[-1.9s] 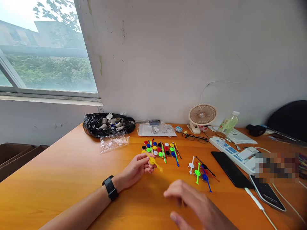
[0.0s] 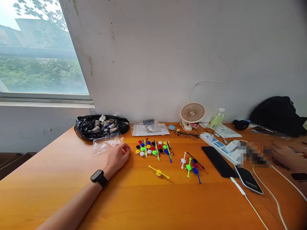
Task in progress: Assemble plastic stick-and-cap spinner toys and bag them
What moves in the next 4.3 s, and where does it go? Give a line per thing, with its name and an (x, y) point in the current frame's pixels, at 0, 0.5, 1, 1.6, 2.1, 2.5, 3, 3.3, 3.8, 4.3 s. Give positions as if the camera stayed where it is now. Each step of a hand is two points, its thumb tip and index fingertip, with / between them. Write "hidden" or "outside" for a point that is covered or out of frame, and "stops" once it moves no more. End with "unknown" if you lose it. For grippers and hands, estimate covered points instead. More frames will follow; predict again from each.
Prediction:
clear plastic bag: (107, 146) (107, 146) (107, 146) (107, 146) (107, 146) (107, 146) (98, 149) (98, 144) (130, 128) (128, 129)
left hand: (129, 149)/(129, 150) (128, 149)/(129, 149) (115, 149)/(124, 140) (109, 142)/(120, 139) (106, 144)/(112, 145) (112, 138)/(103, 141) (107, 148)/(104, 147) (109, 143)/(111, 141) (126, 118)/(122, 117) (121, 108)/(117, 107)

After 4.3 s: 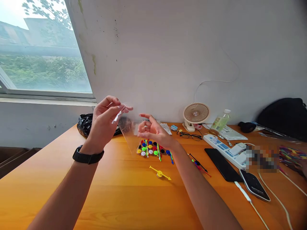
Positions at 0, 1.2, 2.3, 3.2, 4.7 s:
clear plastic bag: (130, 130) (138, 126) (143, 128) (145, 143) (152, 158)
left hand: (123, 107)/(119, 106) (126, 116)/(119, 120) (146, 119)/(144, 133) (147, 139)/(150, 140) (150, 130)/(148, 137)
right hand: (140, 136)/(139, 116) (161, 119)/(159, 118) (143, 128)/(141, 115) (152, 127)/(146, 129) (159, 128)/(149, 121)

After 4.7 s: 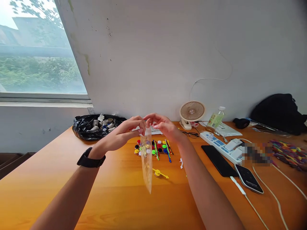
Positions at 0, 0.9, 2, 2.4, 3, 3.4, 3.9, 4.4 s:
clear plastic bag: (147, 157) (143, 127) (138, 132) (136, 130) (134, 130) (134, 128) (139, 132) (140, 136)
yellow spinner toy: (158, 172) (158, 172) (158, 172) (158, 172) (157, 173) (149, 147) (146, 128) (150, 124)
left hand: (146, 129)/(145, 136) (142, 137)/(147, 119) (136, 142)/(139, 125) (132, 141)/(135, 125) (130, 140)/(132, 124) (129, 139)/(134, 124) (142, 140)/(148, 129) (140, 145)/(145, 135)
right hand: (156, 127)/(145, 120) (165, 107)/(162, 106) (170, 118)/(165, 112) (148, 137)/(151, 138) (153, 176)/(152, 168) (147, 141)/(148, 141) (147, 124)/(149, 126) (158, 126)/(155, 127)

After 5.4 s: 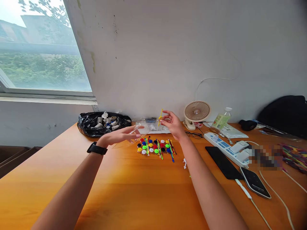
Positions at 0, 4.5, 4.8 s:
clear plastic bag: (139, 132) (146, 135) (137, 169)
yellow spinner toy: (160, 118) hidden (143, 175)
left hand: (140, 136)/(145, 128) (147, 145)/(154, 134) (145, 154)/(155, 155)

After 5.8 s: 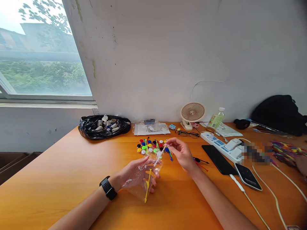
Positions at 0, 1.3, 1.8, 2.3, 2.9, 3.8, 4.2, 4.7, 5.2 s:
clear plastic bag: (143, 177) (155, 169) (157, 171) (157, 172) (155, 167) (155, 170) (154, 171) (153, 170) (151, 169)
yellow spinner toy: (148, 184) (145, 164) (147, 166) (148, 166) (144, 161) (145, 163) stops
white spinner toy: (160, 154) (146, 163) (147, 162) (150, 162) (144, 158) (146, 160) (145, 159) stops
black spinner toy: (197, 160) (197, 159) (187, 136) (159, 149) (151, 166) (151, 168) (151, 168) (149, 173) (148, 173)
green spinner toy: (189, 166) (189, 166) (189, 166) (189, 166) (189, 165) (168, 133) (156, 149) (152, 164) (152, 165)
red spinner toy: (194, 163) (194, 163) (194, 163) (194, 163) (194, 163) (194, 163) (194, 163) (172, 157) (177, 135)
left hand: (148, 157)/(161, 166) (157, 168)/(156, 161) (158, 169)/(158, 161) (158, 172)/(158, 162) (155, 164)/(155, 156) (158, 170)/(157, 159) stops
right hand: (167, 145)/(166, 144) (197, 158)/(197, 157) (189, 136)/(190, 138) (160, 143)/(161, 147) (186, 153)/(186, 154) (172, 128)/(171, 129) (154, 138)/(156, 143) (171, 153)/(172, 155) (180, 132)/(181, 134)

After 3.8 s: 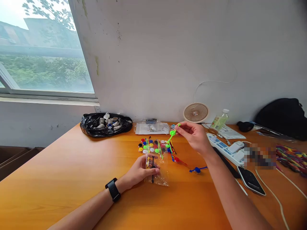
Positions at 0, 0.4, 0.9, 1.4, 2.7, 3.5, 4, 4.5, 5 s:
clear plastic bag: (157, 170) (156, 171) (155, 170) (152, 169) (149, 166) (151, 165) (150, 163) (151, 164) (155, 167)
black spinner toy: (153, 169) (153, 168) (151, 173) (149, 173) (148, 174) hidden hidden hidden (156, 175)
green spinner toy: (172, 134) (159, 149) (154, 164) (154, 165) (149, 165) (152, 165) (148, 165) (150, 165) (157, 167)
red spinner toy: (177, 160) (177, 160) (174, 157) (181, 136) (149, 155) (156, 159) (155, 160) (157, 162) (162, 165)
blue spinner toy: (197, 170) (197, 170) (197, 170) (197, 170) (191, 160) (158, 145) (150, 156) (151, 160) (160, 164)
right hand: (175, 129)/(175, 129) (157, 138)/(158, 143) (173, 154)/(174, 156) (184, 133)/(185, 135) (190, 162)/(190, 161) (159, 141)/(157, 142) (155, 154)/(159, 157) (162, 160)/(162, 166) (168, 155)/(166, 162)

